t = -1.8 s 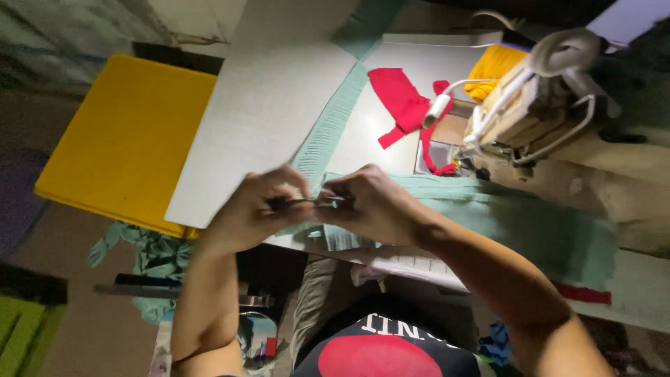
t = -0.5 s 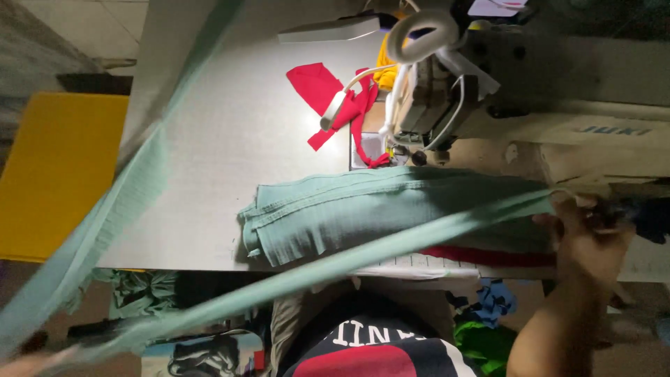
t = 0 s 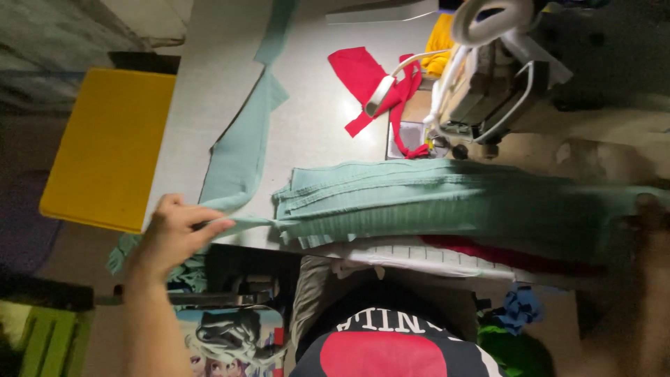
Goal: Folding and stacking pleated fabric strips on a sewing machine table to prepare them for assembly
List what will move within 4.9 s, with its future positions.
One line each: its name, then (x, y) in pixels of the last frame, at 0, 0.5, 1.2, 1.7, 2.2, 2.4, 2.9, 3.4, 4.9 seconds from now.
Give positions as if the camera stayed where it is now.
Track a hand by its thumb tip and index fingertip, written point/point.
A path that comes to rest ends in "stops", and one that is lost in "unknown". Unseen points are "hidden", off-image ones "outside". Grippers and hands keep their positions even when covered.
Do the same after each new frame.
mint green pleated fabric strip: (450, 218) (431, 221) (431, 221) (431, 221) (431, 221) hidden hidden hidden hidden
mint green pleated fabric strip: (239, 155) (228, 158) (217, 161) (277, 231) (439, 253) (448, 201) (439, 212) (428, 206) (428, 206)
mint green pleated fabric strip: (277, 28) (277, 28) (277, 28) (277, 28) (224, 191) (213, 184) (210, 175) (189, 171) (428, 244)
mint green pleated fabric strip: hidden hidden hidden hidden (193, 37) (193, 37) (193, 37) (193, 37) (234, 145)
small dark thread snips: hidden hidden hidden (383, 216) hidden hidden hidden (283, 218) hidden
left hand: (228, 225)/(223, 224) (262, 239)/(266, 231) (257, 227)/(261, 217) (262, 252)/(255, 232) (186, 288)/(209, 286) (223, 224)/(243, 206) (261, 202)/(267, 208) (257, 220)/(258, 221) (209, 280)/(218, 282)

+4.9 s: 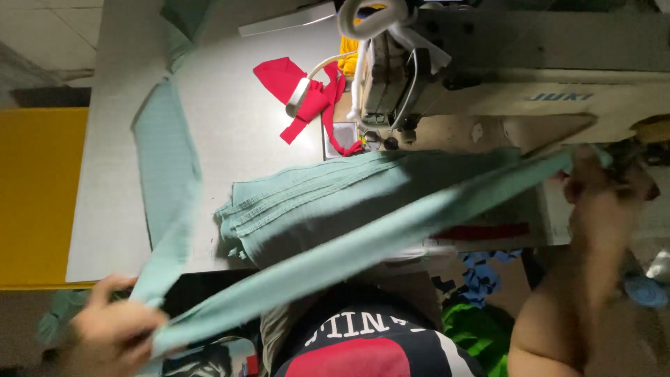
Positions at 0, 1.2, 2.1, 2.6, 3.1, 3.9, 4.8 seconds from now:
mint green pleated fabric strip: (377, 243) (378, 202) (372, 199) stops
mint green pleated fabric strip: (167, 178) (193, 139) (179, 150) (165, 158) (129, 171) (134, 170) (144, 168)
small dark thread snips: hidden hidden hidden hidden hidden (281, 226) (242, 242)
left hand: (156, 326)/(167, 326) (259, 202)/(239, 184) (195, 221)/(206, 216) (205, 231)/(203, 223) (198, 250)/(198, 241) (227, 244)/(244, 240) (234, 256)/(257, 220)
right hand: (582, 151)/(595, 172) (513, 161)/(514, 170) (525, 165)/(531, 179) (415, 207)/(421, 184) (220, 243)/(238, 233) (266, 235)/(258, 215) (243, 239)/(260, 262)

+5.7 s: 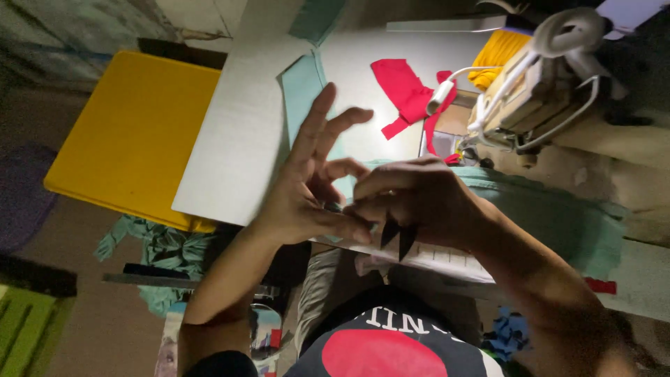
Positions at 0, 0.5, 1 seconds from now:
mint green pleated fabric strip: (299, 105) (367, 184) (311, 247)
small dark thread snips: (398, 236) (527, 224) (452, 233)
left hand: (365, 236)/(324, 92) (241, 156)/(255, 152) (194, 252)/(183, 235)
right hand: (358, 253)/(354, 216) (507, 220)/(481, 210) (435, 233)/(444, 238)

